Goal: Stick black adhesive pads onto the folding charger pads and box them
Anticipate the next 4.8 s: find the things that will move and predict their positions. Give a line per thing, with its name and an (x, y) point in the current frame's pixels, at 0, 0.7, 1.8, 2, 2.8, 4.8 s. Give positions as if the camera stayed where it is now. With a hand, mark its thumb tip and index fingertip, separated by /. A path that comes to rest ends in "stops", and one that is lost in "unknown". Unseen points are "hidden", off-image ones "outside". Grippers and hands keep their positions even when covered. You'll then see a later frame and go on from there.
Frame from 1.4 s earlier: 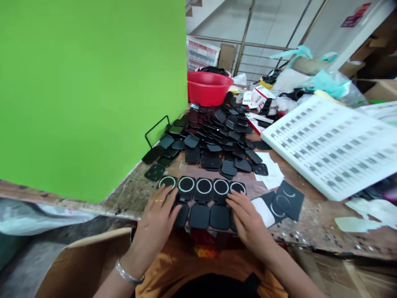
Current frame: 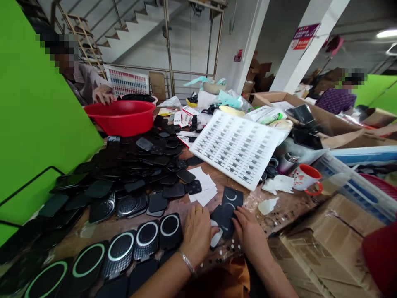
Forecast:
white adhesive backing sheet: (218, 227) (207, 235) (204, 260) (206, 265) (240, 261) hidden
black adhesive pad with embossed circle: (225, 218) (217, 229) (202, 235) (201, 242) (275, 202) hidden
left hand: (214, 227)/(211, 219) (208, 253)/(206, 228) (201, 248)/(203, 247) (204, 249)/(209, 250) (242, 263)/(239, 266) unknown
right hand: (237, 218)/(233, 211) (217, 225)/(215, 218) (207, 245)/(199, 243) (206, 249)/(202, 248) (287, 207)/(283, 203) (375, 95)/(360, 117)

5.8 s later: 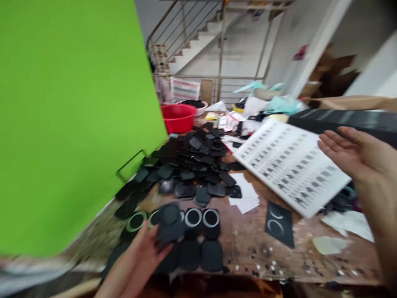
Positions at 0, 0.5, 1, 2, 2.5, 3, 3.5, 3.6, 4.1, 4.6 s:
black folding charger with white ring: (129, 237) (129, 237) (129, 237) hidden hidden hidden (183, 281) (182, 281) (181, 283) (183, 286)
black adhesive pad with embossed circle: (170, 223) (184, 263) (175, 253) (217, 232) (229, 229) (222, 236) (203, 259) (202, 259) (200, 261) (203, 263)
left hand: (150, 219)/(170, 220) (166, 258)/(185, 259) (135, 262)/(130, 239) unknown
right hand: (337, 129)/(326, 138) (201, 244)/(199, 230) (190, 251)/(193, 258) (230, 231)/(231, 236) (244, 229)/(243, 231) (235, 231)/(232, 231) (212, 247)/(216, 253) (211, 246)/(216, 254) (209, 249)/(216, 255) (211, 250)/(219, 257)

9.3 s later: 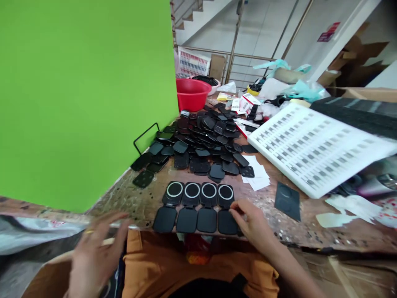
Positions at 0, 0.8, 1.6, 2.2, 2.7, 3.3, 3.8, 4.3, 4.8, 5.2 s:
white adhesive backing sheet: hidden hidden (254, 174) (254, 170) (254, 176) (230, 203) (230, 201) (224, 183) (280, 217) (260, 216)
black adhesive pad with embossed circle: hidden hidden hidden hidden (262, 179) (235, 212) (234, 211) (263, 201) (290, 192) (269, 202)
black adhesive pad with embossed circle: hidden hidden hidden hidden (244, 172) (221, 194) (222, 194) (213, 174) (270, 205) (262, 208)
small black dotted plate: (247, 171) (247, 171) (242, 156) (245, 152) hidden hidden hidden hidden hidden hidden
right hand: (234, 211)/(231, 214) (256, 180)/(256, 176) (257, 186)/(257, 184) (250, 179)/(250, 180) (270, 183)/(266, 182) (243, 205)/(238, 191) (250, 215)/(237, 208) unknown

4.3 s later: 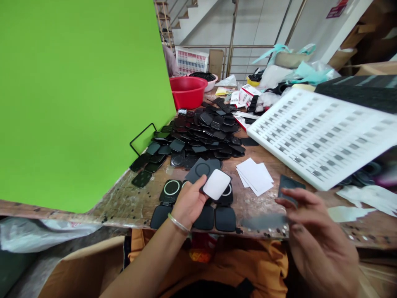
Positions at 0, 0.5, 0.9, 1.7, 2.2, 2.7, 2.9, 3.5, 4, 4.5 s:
black folding charger with white ring: (166, 204) (166, 204) (169, 204) (149, 207) (194, 239) (202, 246) stops
white adhesive backing sheet: (210, 179) (273, 213) (241, 213) stops
black adhesive pad with embossed circle: (257, 196) (288, 185) (266, 197) (242, 177) (222, 215) (219, 229) stops
black adhesive pad with embossed circle: (202, 171) (266, 200) (256, 204) stops
left hand: (209, 178)/(207, 177) (263, 215)/(257, 195) (192, 200)/(186, 188) (156, 204)/(158, 196) (200, 238)/(211, 217) (208, 245)/(220, 223) (209, 245)/(221, 223) (211, 245)/(222, 224) (212, 239)/(222, 224) (212, 236)/(220, 221)

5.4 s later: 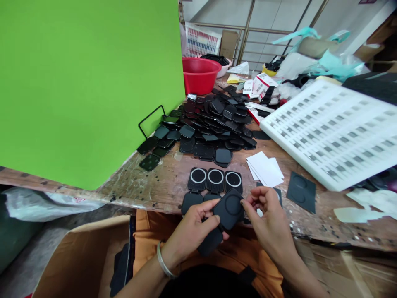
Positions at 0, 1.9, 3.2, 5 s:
white adhesive backing sheet: (268, 204) (271, 226) (267, 239) (274, 242)
black adhesive pad with embossed circle: (270, 195) (267, 222) (270, 222) (323, 216)
left hand: (226, 217)/(229, 201) (202, 207)/(213, 214) (268, 227)/(257, 220) (263, 224)/(258, 226)
right hand: (245, 200)/(252, 194) (286, 238)/(281, 221) (265, 227)/(261, 222) (326, 209)/(312, 206)

